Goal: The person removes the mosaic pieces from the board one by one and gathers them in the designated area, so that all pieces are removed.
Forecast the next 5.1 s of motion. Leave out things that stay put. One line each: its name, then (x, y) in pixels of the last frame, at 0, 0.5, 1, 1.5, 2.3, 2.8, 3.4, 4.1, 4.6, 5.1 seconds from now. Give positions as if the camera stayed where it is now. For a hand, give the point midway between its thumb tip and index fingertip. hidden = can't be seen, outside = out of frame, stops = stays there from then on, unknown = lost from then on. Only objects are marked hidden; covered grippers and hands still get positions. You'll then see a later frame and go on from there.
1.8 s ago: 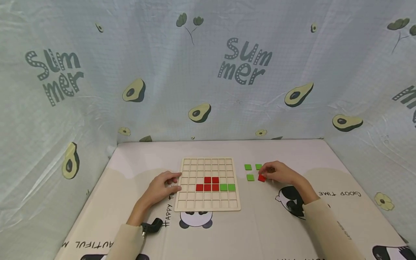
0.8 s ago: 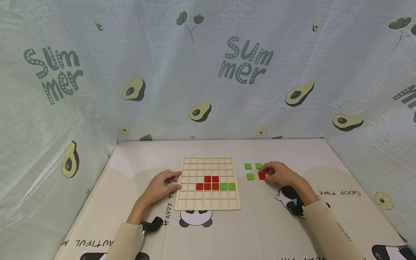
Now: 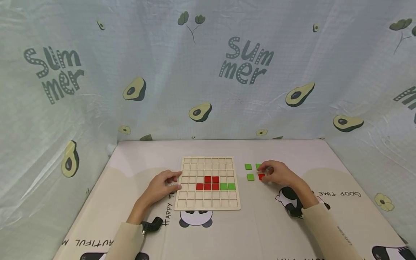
right hand: (256, 176) (241, 175) (222, 174) (209, 173) (204, 179) (205, 179) (205, 179) (205, 178) (204, 177) (207, 172)

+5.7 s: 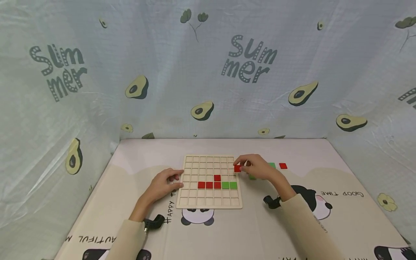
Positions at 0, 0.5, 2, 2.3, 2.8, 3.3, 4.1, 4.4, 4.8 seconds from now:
red square mosaic tile: (237, 168) (262, 168) (275, 176) stops
right hand: (235, 167) (260, 168) (271, 177) (273, 177) (273, 177) (273, 177) (260, 172) (242, 172) (221, 173)

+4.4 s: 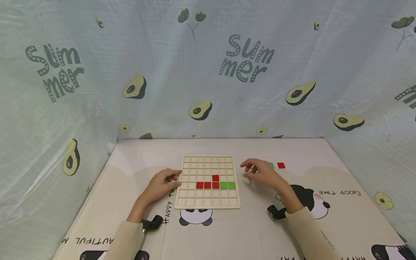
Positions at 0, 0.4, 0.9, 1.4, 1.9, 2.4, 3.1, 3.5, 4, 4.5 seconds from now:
red square mosaic tile: (215, 178) (215, 178) (215, 178) (216, 178) (216, 178) (215, 178) (215, 178) (215, 177) (216, 174) (227, 171)
right hand: (240, 172) (219, 173) (212, 176) (212, 178) (212, 178) (212, 178) (213, 179) (212, 178) (212, 176) (224, 172)

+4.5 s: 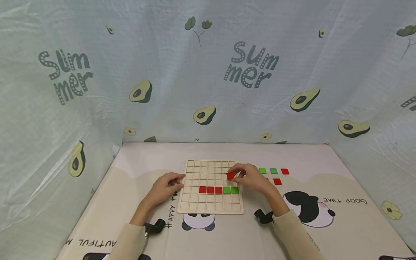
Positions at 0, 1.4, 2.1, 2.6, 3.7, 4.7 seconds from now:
red square mosaic tile: (231, 176) (287, 174) (289, 179) stops
right hand: (227, 177) (284, 174) (286, 179) stops

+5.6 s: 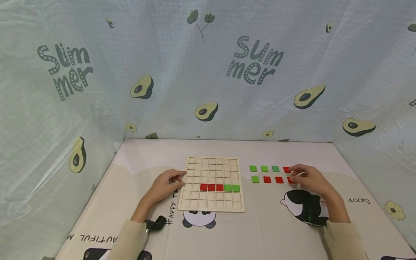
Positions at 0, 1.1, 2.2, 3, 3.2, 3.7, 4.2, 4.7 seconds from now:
right hand: (285, 175) (241, 173) (203, 182) (200, 185) stops

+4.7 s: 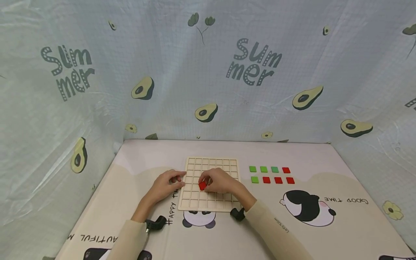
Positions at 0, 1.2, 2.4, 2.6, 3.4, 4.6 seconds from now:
red square mosaic tile: (203, 186) (238, 178) (258, 189) (259, 190) (258, 192) (257, 193)
right hand: (200, 186) (234, 181) (255, 191) stops

